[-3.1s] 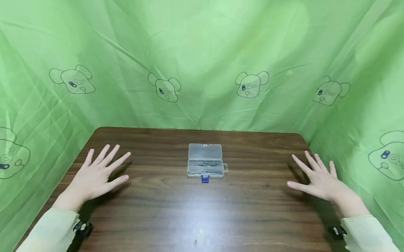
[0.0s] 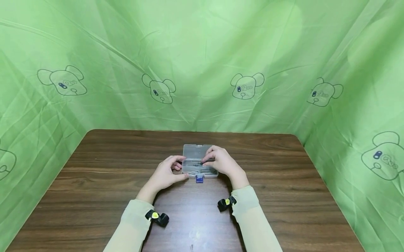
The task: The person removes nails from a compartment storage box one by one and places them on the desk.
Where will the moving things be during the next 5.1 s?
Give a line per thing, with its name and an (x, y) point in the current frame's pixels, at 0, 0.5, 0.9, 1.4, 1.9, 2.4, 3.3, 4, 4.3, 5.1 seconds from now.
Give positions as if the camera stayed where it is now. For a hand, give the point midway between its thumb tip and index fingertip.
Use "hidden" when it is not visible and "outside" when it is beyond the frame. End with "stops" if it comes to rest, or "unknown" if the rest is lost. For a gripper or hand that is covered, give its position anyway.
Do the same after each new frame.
thin metal nail: hidden hidden hidden (206, 154) (226, 151) (234, 156) (233, 158) (230, 158) (230, 158) hidden
right hand: (201, 165) (200, 165) (200, 165) (203, 155) (223, 147) (233, 153) (232, 157) (229, 157) (229, 157) (220, 152)

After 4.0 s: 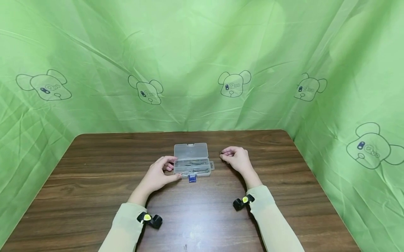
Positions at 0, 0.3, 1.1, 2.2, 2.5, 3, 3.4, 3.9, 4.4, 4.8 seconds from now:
right hand: (221, 155) (220, 155) (211, 151) (194, 164) (193, 165) (193, 166) (193, 166) (194, 166) stops

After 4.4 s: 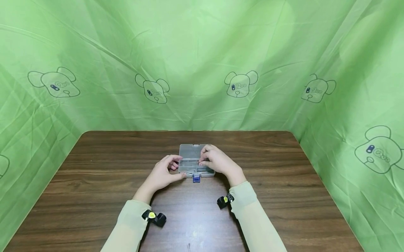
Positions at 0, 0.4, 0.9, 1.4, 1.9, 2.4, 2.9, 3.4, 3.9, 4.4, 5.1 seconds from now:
thin metal nail: hidden hidden (201, 161) (201, 154) (211, 149) (225, 146) (234, 149) (232, 154) stops
right hand: (199, 166) (201, 166) (199, 163) (202, 156) (209, 152) (224, 148) (233, 150) (232, 155) stops

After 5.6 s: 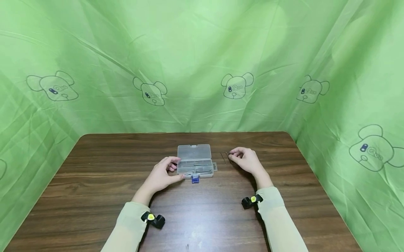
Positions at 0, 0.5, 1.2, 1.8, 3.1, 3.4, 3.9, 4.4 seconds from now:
right hand: (230, 156) (217, 152) (199, 162) (197, 165) (198, 169) (200, 169) stops

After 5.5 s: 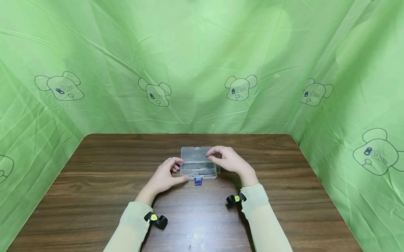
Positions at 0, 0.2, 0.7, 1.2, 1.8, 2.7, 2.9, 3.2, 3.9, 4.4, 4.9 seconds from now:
thin metal nail: (207, 156) (209, 154) (228, 148) (237, 150) (237, 156) (236, 158) stops
right hand: (207, 158) (209, 156) (227, 149) (236, 151) (237, 156) (236, 158) (236, 158) (236, 158) (234, 153) (225, 154) (212, 160)

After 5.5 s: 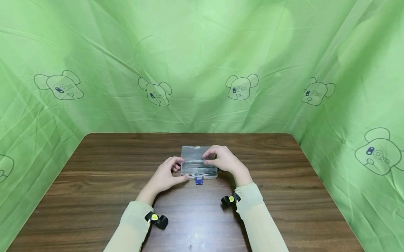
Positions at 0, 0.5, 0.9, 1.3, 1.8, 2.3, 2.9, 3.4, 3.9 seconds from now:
thin metal nail: hidden hidden hidden hidden hidden hidden hidden (203, 164) (203, 155)

